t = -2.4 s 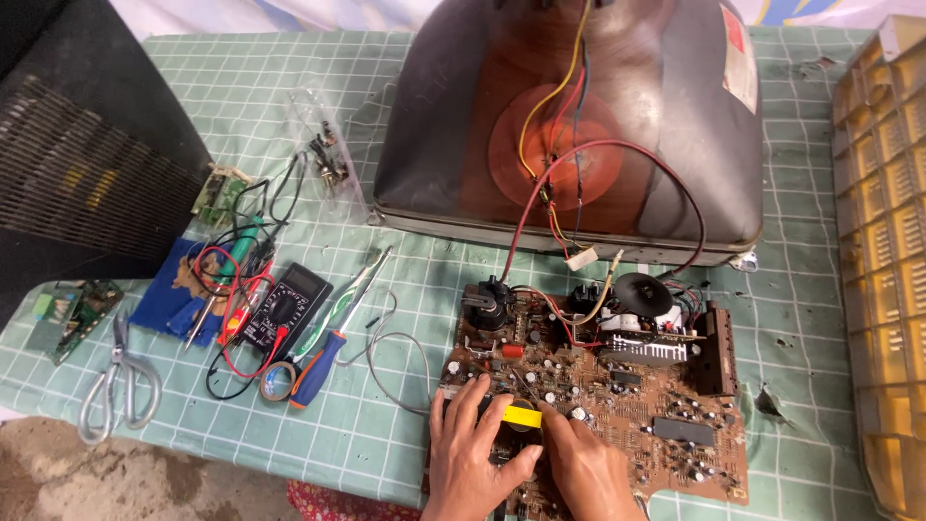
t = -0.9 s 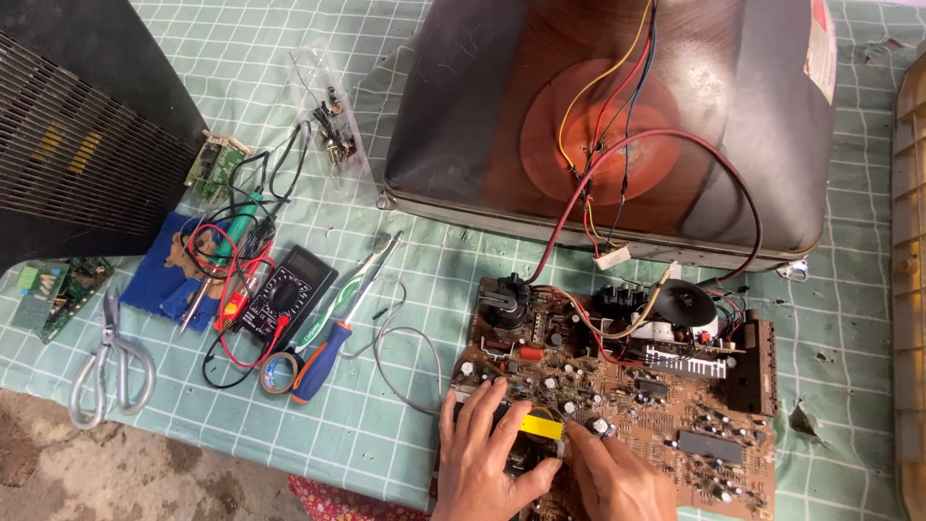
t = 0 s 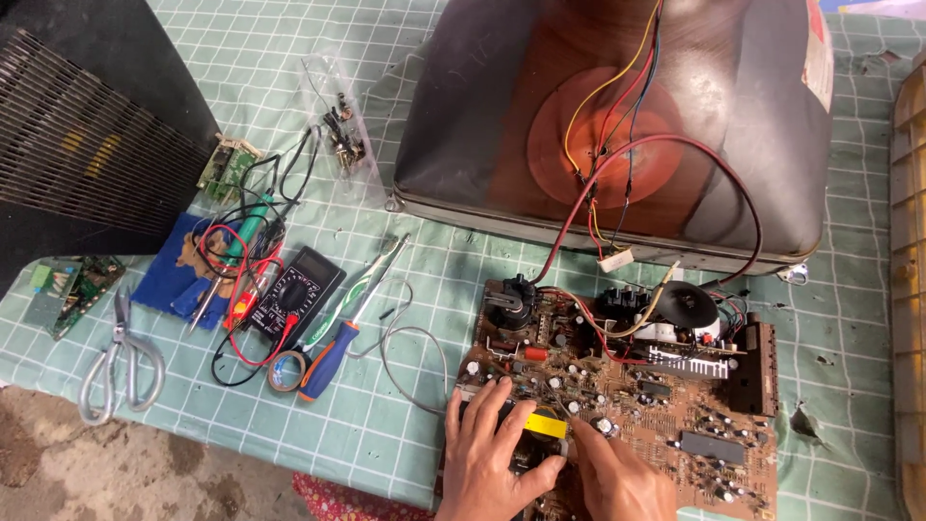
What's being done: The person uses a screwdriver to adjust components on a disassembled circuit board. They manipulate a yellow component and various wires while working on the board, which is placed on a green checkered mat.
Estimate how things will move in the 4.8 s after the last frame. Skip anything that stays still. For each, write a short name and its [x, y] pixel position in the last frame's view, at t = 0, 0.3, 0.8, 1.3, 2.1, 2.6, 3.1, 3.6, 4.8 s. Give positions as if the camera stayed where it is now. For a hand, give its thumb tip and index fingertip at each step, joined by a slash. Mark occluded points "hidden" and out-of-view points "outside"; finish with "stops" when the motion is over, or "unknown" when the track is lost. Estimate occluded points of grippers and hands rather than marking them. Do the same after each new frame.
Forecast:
left hand: [559, 456]/[532, 404] [559, 455]/[532, 404] [558, 456]/[531, 404] [558, 456]/[532, 403] [559, 457]/[532, 404] [562, 456]/[517, 387] stops

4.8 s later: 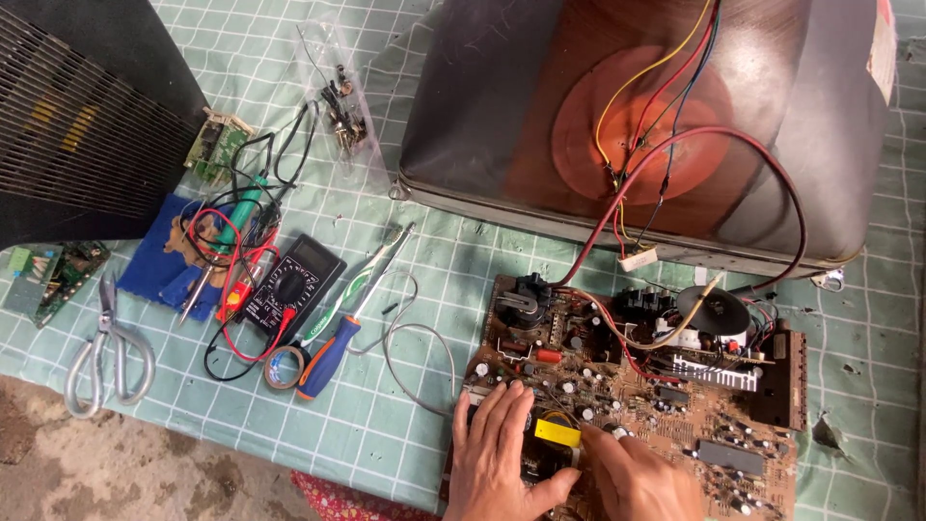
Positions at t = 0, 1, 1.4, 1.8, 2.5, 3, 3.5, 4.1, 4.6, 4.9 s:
small purple-handled screwdriver: hidden [609, 473] [609, 474] [610, 475] [611, 479] [616, 484] [627, 494] [604, 489] [626, 486] [632, 490]
right hand: [588, 453]/[585, 426] [583, 473]/[581, 445] [581, 466]/[581, 444] [568, 473]/[574, 447] [582, 464]/[581, 445] [588, 466]/[585, 451] [603, 477]/[594, 459] [575, 475]/[577, 448] [599, 470]/[592, 456] [609, 471]/[600, 457]

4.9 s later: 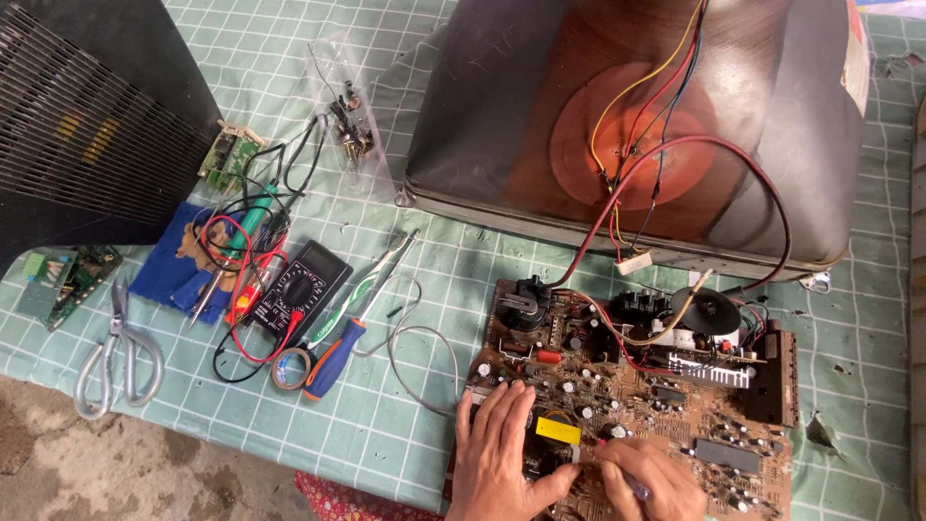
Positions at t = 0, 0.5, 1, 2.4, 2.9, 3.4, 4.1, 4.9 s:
small purple-handled screwdriver: [631, 482] [629, 468] [607, 480] [623, 493] hidden hidden hidden hidden
left hand: [575, 466]/[530, 392] [575, 467]/[530, 391] [572, 465]/[529, 394] [576, 469]/[543, 412] [576, 466]/[548, 407] [578, 465]/[550, 415] stops
right hand: [608, 464]/[600, 451] [606, 453]/[596, 446] [579, 464]/[579, 440] [594, 480]/[588, 456] [604, 470]/[597, 425] [595, 458]/[590, 424] [587, 460]/[586, 422] [581, 456]/[573, 411]

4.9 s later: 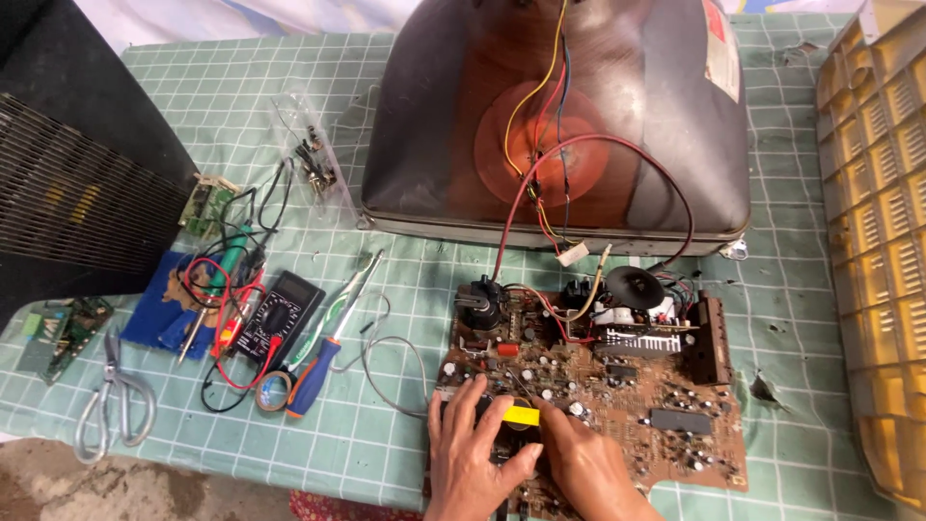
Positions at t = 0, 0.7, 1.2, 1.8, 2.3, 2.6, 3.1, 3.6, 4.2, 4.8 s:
small purple-handled screwdriver: hidden hidden hidden hidden [597, 400] [599, 376] hidden hidden hidden hidden
right hand: [550, 440]/[538, 399] [587, 432]/[582, 401] [581, 420]/[573, 399] [602, 423]/[602, 401] [611, 421]/[605, 398] [615, 420]/[610, 390] [555, 403]/[556, 367] [551, 402]/[554, 368] [561, 402]/[552, 361] [560, 403]/[550, 372]

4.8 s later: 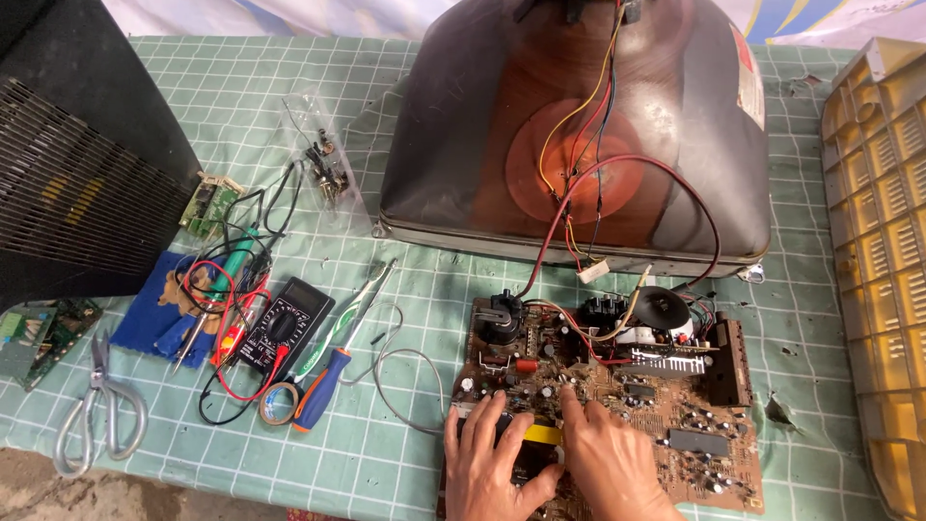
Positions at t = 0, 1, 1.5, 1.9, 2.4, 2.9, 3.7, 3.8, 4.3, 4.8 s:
small purple-handled screwdriver: hidden hidden hidden hidden hidden hidden hidden hidden [619, 419] [594, 414]
right hand: [580, 423]/[570, 390] [575, 419]/[570, 380] [579, 419]/[575, 382] [574, 416]/[573, 379] [577, 420]/[574, 380] [571, 419]/[571, 379] [580, 429]/[572, 384] [582, 426]/[577, 388] [632, 444]/[626, 420] [614, 444]/[606, 416]

